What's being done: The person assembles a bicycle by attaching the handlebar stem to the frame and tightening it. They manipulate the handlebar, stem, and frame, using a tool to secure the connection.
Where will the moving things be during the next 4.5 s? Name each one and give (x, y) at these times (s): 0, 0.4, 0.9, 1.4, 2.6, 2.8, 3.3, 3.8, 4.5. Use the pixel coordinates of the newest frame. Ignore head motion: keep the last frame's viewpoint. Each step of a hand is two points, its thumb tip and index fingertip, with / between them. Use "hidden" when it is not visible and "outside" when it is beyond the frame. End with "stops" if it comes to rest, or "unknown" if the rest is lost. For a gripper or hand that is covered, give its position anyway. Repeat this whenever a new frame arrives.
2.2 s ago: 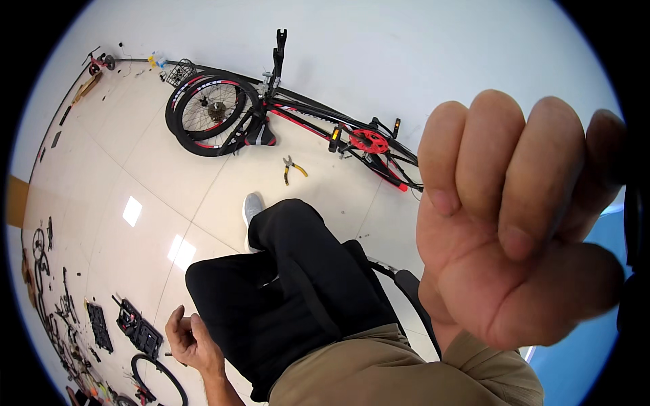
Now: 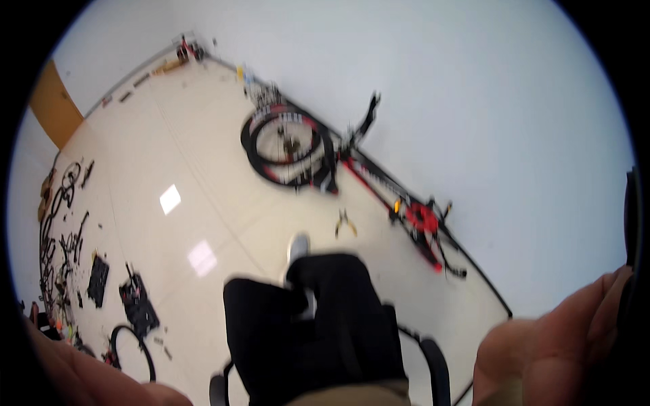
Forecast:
right hand: (573, 260)/(594, 232) (554, 254)/(571, 229) (541, 268)/(559, 246) (554, 281)/(573, 263) (375, 286)/(377, 275) (355, 301)/(358, 286) (337, 310)/(337, 307) (332, 302)/(331, 299) (336, 285)/(337, 280)

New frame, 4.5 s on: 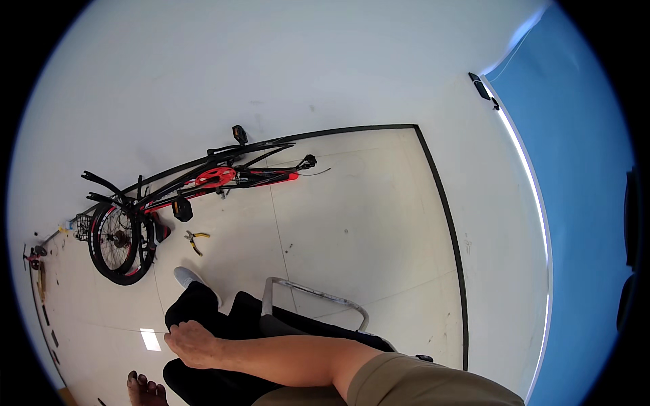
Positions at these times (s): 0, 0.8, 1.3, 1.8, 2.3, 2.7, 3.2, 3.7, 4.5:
left hand: (130, 380)/(134, 373) (132, 372)/(134, 364) (153, 377)/(151, 364) (147, 351)/(151, 336) (189, 305)/(180, 296) (167, 285)/(165, 280) (157, 281)/(156, 276) (155, 279)/(154, 275) (141, 270)/(143, 267)
right hand: (182, 347)/(180, 343) (185, 352)/(182, 346) (185, 340)/(183, 334) (180, 331)/(169, 325) (148, 320)/(144, 315) (124, 242)/(123, 231) (100, 188)/(102, 185) (101, 175)/(100, 173) (95, 179)/(97, 175)

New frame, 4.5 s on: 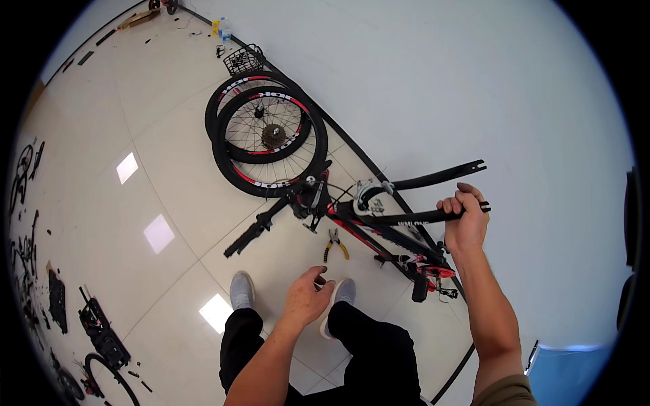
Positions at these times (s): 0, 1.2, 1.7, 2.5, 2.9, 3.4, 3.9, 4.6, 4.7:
black and red bicycle frame: (381, 233) (370, 243) (361, 252) (352, 263) (348, 260) (351, 250) (362, 245) stops
left hand: (331, 283)/(324, 270) (336, 236)/(342, 245) (334, 260)/(332, 262) (310, 275)/(312, 282) (316, 270)/(319, 281) (333, 260)/(337, 266) (351, 270)/(344, 257) (356, 265)/(360, 261) (356, 264)/(361, 259)
right hand: (460, 192)/(459, 185) (405, 250)/(402, 243) (370, 300)/(369, 293) (343, 342)/(345, 318) (342, 333)/(349, 303) (358, 283)/(360, 270) (399, 251)/(397, 241) (397, 253)/(395, 249) (397, 251)/(395, 248)

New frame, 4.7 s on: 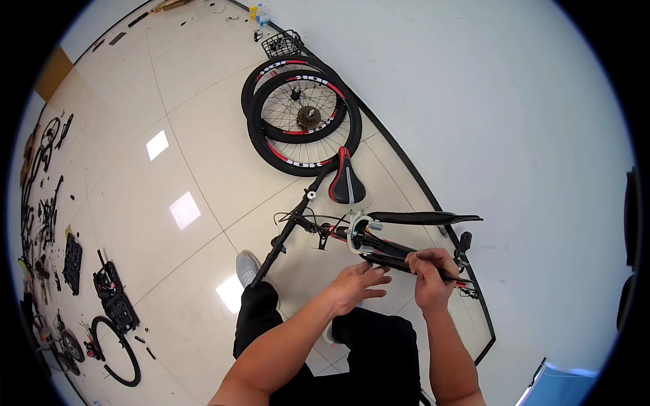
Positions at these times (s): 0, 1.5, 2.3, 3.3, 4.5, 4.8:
left hand: (381, 267)/(386, 263) (347, 247)/(352, 242) (363, 260)/(366, 255) (364, 261)/(368, 257) (367, 255)/(372, 260) (366, 254)/(375, 262)
right hand: (422, 261)/(420, 257) (429, 208)/(429, 202) (420, 216)/(419, 210) (456, 208)/(458, 202) (447, 231)/(448, 225) (421, 281)/(422, 271)

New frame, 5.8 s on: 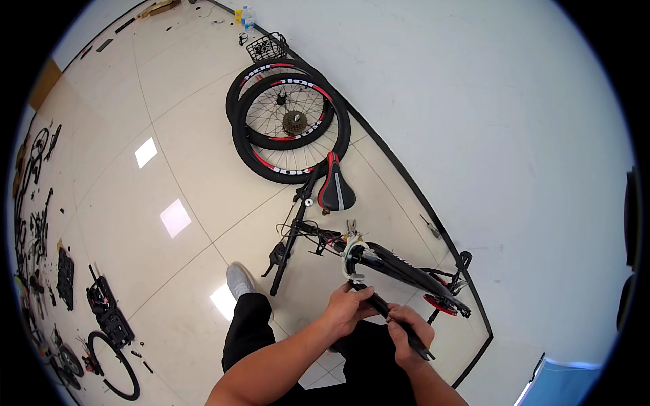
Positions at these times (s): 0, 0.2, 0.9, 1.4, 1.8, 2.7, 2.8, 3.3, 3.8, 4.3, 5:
black and red bicycle frame: (388, 266) (393, 266) (397, 261) (385, 257) (385, 257) (384, 267) (382, 267) (378, 272) (366, 271) (343, 255) (347, 251)
black handlebar with stem: (296, 224) (296, 224) (296, 224) (296, 224) (296, 224) (303, 237) (301, 240) (292, 234) (264, 245) (246, 238) (257, 232)
left hand: (372, 287)/(368, 287) (377, 284)/(376, 286) (378, 277)/(378, 279) (375, 277)/(374, 280) (386, 279)/(381, 287) (279, 287)/(271, 278) (278, 287)/(271, 280) (270, 285)/(261, 285) (257, 303)/(250, 308) (243, 279)/(248, 282) (252, 272)/(258, 276)
right hand: (394, 323)/(393, 316) (406, 311)/(407, 301) (403, 294)/(411, 271) (392, 271)/(398, 257) (399, 270)/(401, 260) (395, 277)/(397, 269) (395, 276)/(397, 268) (398, 277)/(397, 271) (393, 277)/(387, 273) (373, 262)/(369, 259) (349, 274)/(350, 260)

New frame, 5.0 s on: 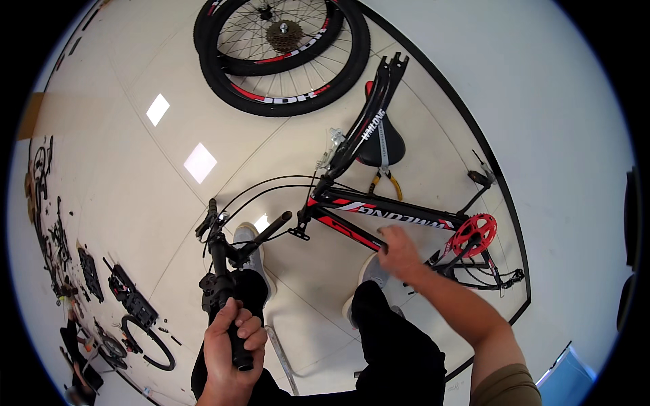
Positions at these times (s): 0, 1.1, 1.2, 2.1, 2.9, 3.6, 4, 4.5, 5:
black and red bicycle frame: (381, 215) (449, 200) (462, 206) (469, 249) (463, 258) (468, 230) (469, 207) (454, 217) (477, 205)
black handlebar with stem: (218, 249) (187, 235) (192, 238) (351, 195) (364, 198) (356, 191) (344, 186) (334, 201) (358, 197)
left hand: (227, 300)/(237, 305) (249, 327)/(260, 315) (258, 338)/(271, 323) (312, 347)/(322, 325) (314, 327)/(328, 312) (319, 318)/(333, 302) (329, 309)/(340, 292) (324, 305)/(335, 292) (338, 313)/(349, 296)
right hand: (383, 247)/(385, 229) (449, 268)/(453, 258) (465, 271)/(470, 261) (484, 305)/(485, 298) (473, 304)/(485, 280) (487, 278)/(488, 266) (489, 249)/(492, 237) (467, 261)/(468, 248) (491, 258)/(491, 245)

